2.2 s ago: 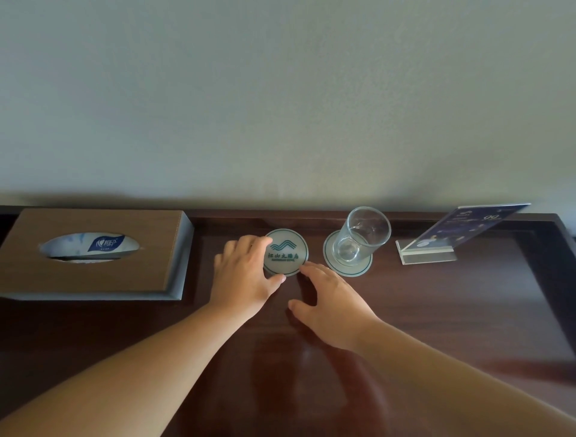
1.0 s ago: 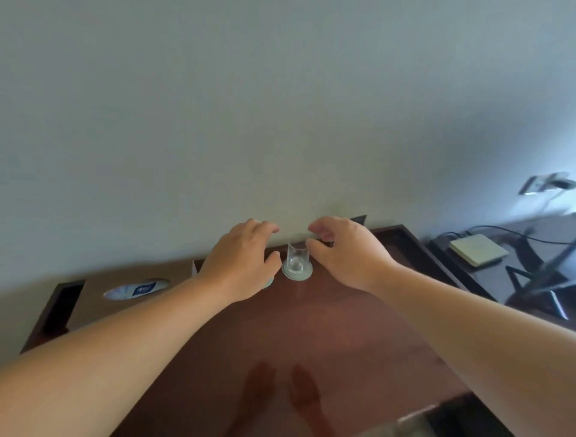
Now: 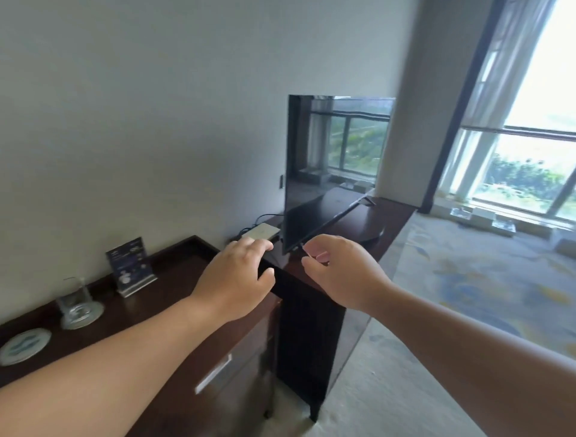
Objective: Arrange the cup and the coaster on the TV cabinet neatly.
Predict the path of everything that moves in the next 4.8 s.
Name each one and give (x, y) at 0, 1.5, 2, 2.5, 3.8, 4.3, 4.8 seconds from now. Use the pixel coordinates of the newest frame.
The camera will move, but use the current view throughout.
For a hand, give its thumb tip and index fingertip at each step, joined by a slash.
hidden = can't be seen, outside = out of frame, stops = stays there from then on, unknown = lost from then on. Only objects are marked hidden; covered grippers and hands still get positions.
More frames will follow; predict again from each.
left hand: (271, 263)/(273, 240) outside outside outside outside outside outside
right hand: (303, 257)/(301, 246) outside outside outside outside outside outside

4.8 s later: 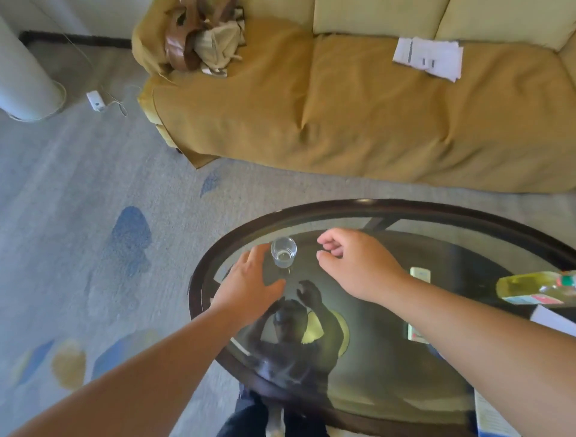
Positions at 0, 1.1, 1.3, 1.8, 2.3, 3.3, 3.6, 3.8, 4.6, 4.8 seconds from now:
clear drinking glass: (284, 252) (284, 253) (284, 252) (286, 224) (467, 202) hidden hidden hidden hidden hidden
left hand: (284, 276)/(270, 240) (292, 265)/(281, 239) (293, 263)/(282, 240) (298, 242)/(285, 214) (493, 260)/(481, 173) unknown
right hand: (318, 250)/(316, 240) (298, 257)/(302, 239) (298, 259)/(303, 241) (316, 225)/(320, 206) (561, 256)/(555, 217) unknown

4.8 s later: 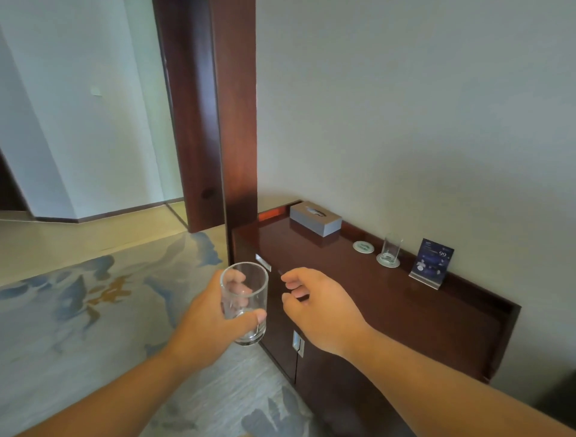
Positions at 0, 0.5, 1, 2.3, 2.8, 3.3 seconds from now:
clear drinking glass: (245, 303) (273, 229) (300, 210) (358, 216) (364, 225) (366, 233)
left hand: (264, 317)/(248, 281) (283, 236)/(278, 218) (308, 216)/(305, 201) (359, 224)/(363, 211) (365, 232)/(369, 221) (367, 239)/(371, 227)
right hand: (284, 292)/(279, 274) (299, 230)/(299, 222) (320, 210)/(320, 205) (364, 220)/(370, 218) (366, 230)/(370, 227) (367, 234)/(370, 231)

